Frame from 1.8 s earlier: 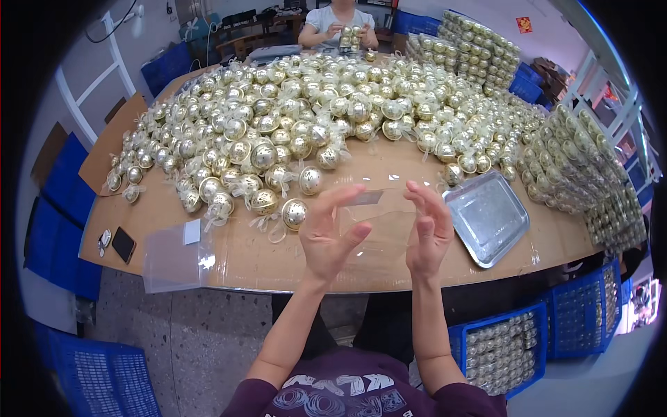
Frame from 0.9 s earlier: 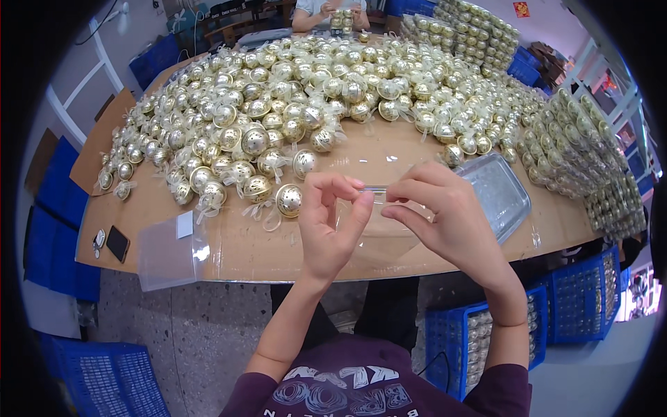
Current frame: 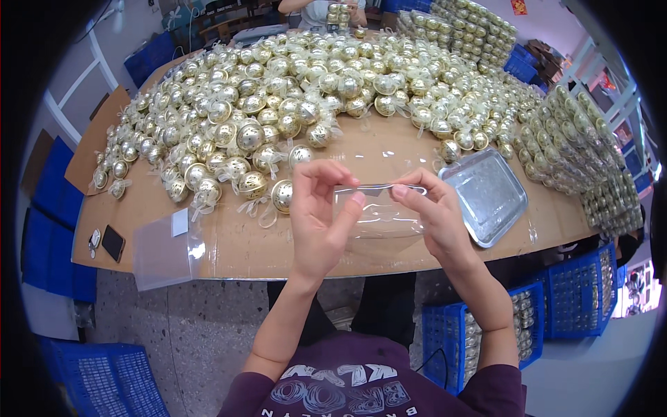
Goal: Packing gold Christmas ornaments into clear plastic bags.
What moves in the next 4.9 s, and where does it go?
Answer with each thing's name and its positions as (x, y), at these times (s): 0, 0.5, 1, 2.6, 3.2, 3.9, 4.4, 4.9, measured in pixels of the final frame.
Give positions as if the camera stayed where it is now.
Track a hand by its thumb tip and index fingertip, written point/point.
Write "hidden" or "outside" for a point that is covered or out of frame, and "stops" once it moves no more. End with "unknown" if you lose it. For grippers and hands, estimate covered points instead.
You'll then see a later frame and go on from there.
clear plastic box: (379, 217) (372, 216) (327, 266) (347, 253) (351, 251) (348, 253) (352, 251) (369, 260)
gold ball ornament with ribbon: (449, 151) (449, 151) (447, 152) (305, 245) (305, 246) (299, 245) (301, 245) (322, 244)
gold ball ornament with ribbon: hidden hidden hidden hidden (385, 107) (416, 197) (416, 233) (339, 279)
left hand: (364, 201)/(338, 177) (370, 243)/(376, 216) (266, 259)/(258, 242) (334, 289)/(324, 246) (333, 296)/(325, 249) (321, 294)/(314, 245) (325, 294)/(316, 245) (337, 298)/(334, 247)
right hand: (394, 193)/(389, 189) (390, 250)/(387, 226) (455, 158)/(438, 140) (408, 177)/(399, 176) (376, 113)/(390, 103) (413, 216)/(411, 167) (413, 260)/(407, 225) (361, 288)/(342, 255)

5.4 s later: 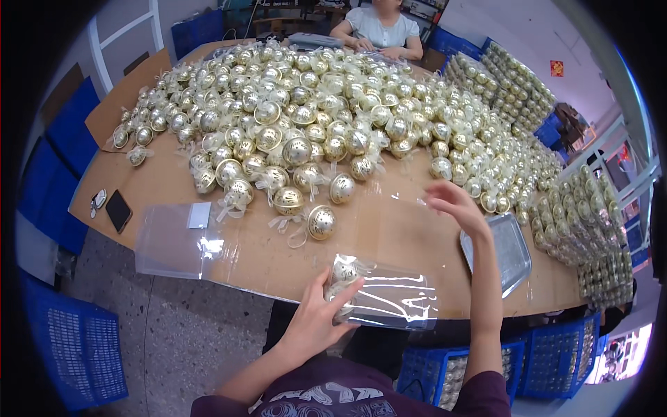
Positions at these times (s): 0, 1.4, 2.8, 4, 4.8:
clear plastic box: (380, 295) (384, 289) (381, 292) (399, 294) (393, 292)
gold ball ornament with ribbon: (441, 168) (426, 302) (382, 281) (377, 271) hidden
gold ball ornament with ribbon: hidden hidden (407, 134) (450, 295) (377, 307)
left hand: (355, 325)/(366, 281) (350, 322)/(359, 275) (390, 310)/(388, 295) (383, 296)/(381, 287) (383, 285)/(387, 276)
right hand: (427, 211)/(424, 195) (418, 321)/(428, 285) (399, 146)/(409, 123) (443, 308)/(462, 282) (391, 314)/(388, 287)

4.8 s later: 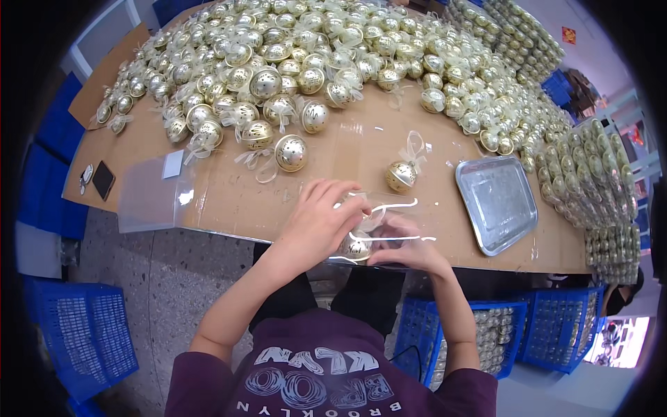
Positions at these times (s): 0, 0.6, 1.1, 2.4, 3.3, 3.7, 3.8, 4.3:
clear plastic box: (370, 229) (373, 228) (373, 230) (367, 232) (361, 224) (366, 223) (369, 223) (353, 224)
gold ball ornament with ribbon: (432, 100) (432, 100) (432, 100) (415, 160) (380, 217) (367, 212) (372, 211) (378, 214)
gold ball ornament with ribbon: (256, 134) (256, 134) (256, 134) (256, 134) (256, 134) (256, 134) (261, 132) (432, 185)
left hand: (358, 221)/(362, 210) (369, 246)/(365, 210) (371, 260)/(367, 213) (375, 263)/(371, 216) (378, 257)/(392, 218) (382, 251)/(395, 215) (385, 250)/(398, 215) (372, 253)/(386, 221)
right hand: (372, 256)/(368, 225) (370, 243)/(364, 234) (463, 147)/(461, 142) (404, 193)/(415, 142) (396, 235)/(413, 207) (301, 140)/(264, 141) (284, 135)/(253, 140) (414, 209)/(433, 171)

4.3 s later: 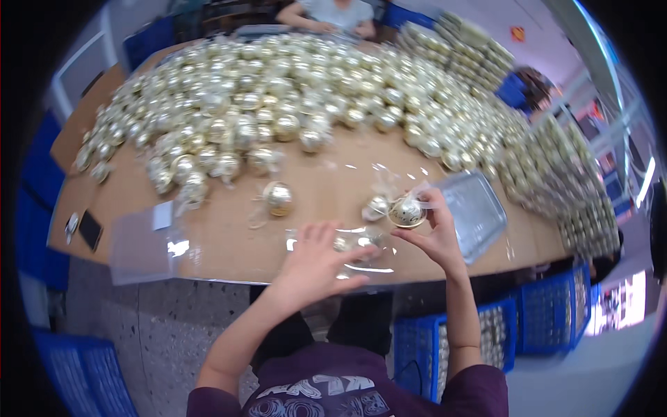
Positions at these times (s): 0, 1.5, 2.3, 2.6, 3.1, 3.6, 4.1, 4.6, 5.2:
clear plastic box: (342, 256) (377, 242) (383, 242) (381, 240) (387, 248) (386, 255) (414, 192) (572, 133) (592, 154)
left hand: (363, 280)/(371, 249) (349, 229)/(342, 225) (361, 209)/(324, 195) (359, 215)/(325, 196) (368, 210)/(359, 178) (364, 201)/(352, 206) (304, 159)/(297, 140) (170, 302)/(149, 264) (157, 288)/(162, 270)
right hand: (394, 235)/(406, 198) (401, 235)/(403, 222) (383, 222)/(387, 212) (382, 221)/(393, 216) (396, 210)/(393, 215) (382, 200)/(390, 172) (359, 233)/(436, 204) (567, 138)/(574, 130) (310, 247)/(300, 270)

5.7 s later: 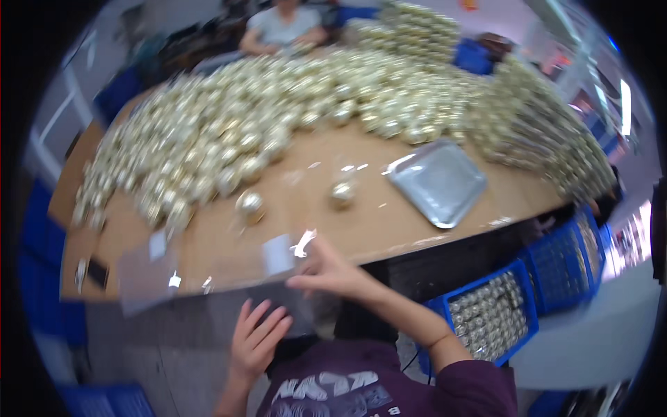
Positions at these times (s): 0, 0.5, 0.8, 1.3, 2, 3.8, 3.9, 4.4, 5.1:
clear plastic box: (266, 287) (310, 314) (301, 220) (298, 204) (293, 196) (303, 199) (298, 203) (248, 241) (301, 263)
gold ball ornament with ribbon: hidden hidden hidden hidden hidden (400, 122) (400, 122) (407, 136) (298, 248)
left hand: (279, 332)/(286, 320) (316, 329)/(302, 292) (292, 232)/(285, 256) (278, 218)/(254, 180) (288, 201)/(254, 176) (295, 207)/(291, 176) (297, 219)/(297, 182) (209, 258)/(183, 230) (266, 285)/(242, 259)
right hand: (291, 283)/(296, 227) (321, 303)/(330, 274) (327, 249)/(331, 216) (363, 218)/(372, 155) (341, 176)/(345, 146) (322, 167)/(310, 174) (337, 154)/(322, 161) (400, 148)/(407, 130) (318, 270)/(309, 238)

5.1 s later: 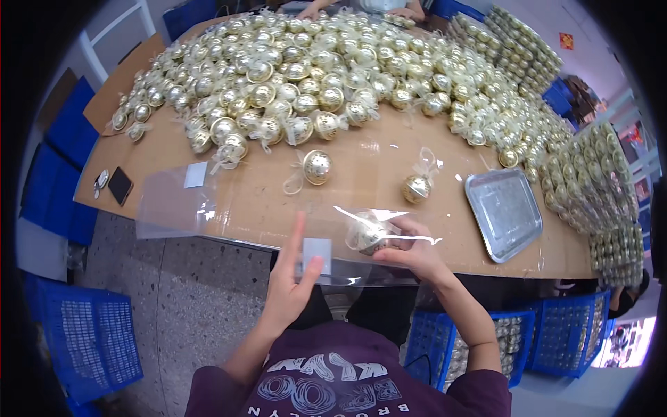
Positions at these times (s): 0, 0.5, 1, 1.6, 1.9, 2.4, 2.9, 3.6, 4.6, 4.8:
clear plastic box: (365, 250) (359, 233) (364, 222) (358, 226) (362, 227) (363, 224) (362, 224) (361, 225) (359, 227) (358, 219)
gold ball ornament with ribbon: (417, 188) (417, 188) (417, 188) (414, 193) (437, 194) stops
gold ball ornament with ribbon: (368, 234) (328, 223) (318, 187) (326, 189) (324, 192) (320, 199) (319, 198) (337, 191) (316, 196) (315, 191)
gold ball ornament with ribbon: hidden hidden hidden (475, 138) (476, 150) (394, 247) (384, 242) (446, 252) (360, 245) (332, 235)
left hand: (315, 257)/(297, 218) (318, 254)/(320, 213) (315, 244)/(325, 207) (334, 268)/(330, 209) (333, 263)/(330, 208) (332, 259)/(331, 201) (338, 258)/(338, 201) (328, 257)/(329, 199) (329, 261)/(332, 203) (335, 261)/(334, 200)
right hand: (373, 260)/(374, 221) (340, 246)/(339, 215) (328, 232)/(327, 200) (471, 158)/(477, 143) (468, 163)/(481, 141) (422, 256)/(406, 232) (397, 259)/(382, 224) (438, 272)/(449, 234) (374, 260)/(357, 236) (345, 254)/(341, 221)

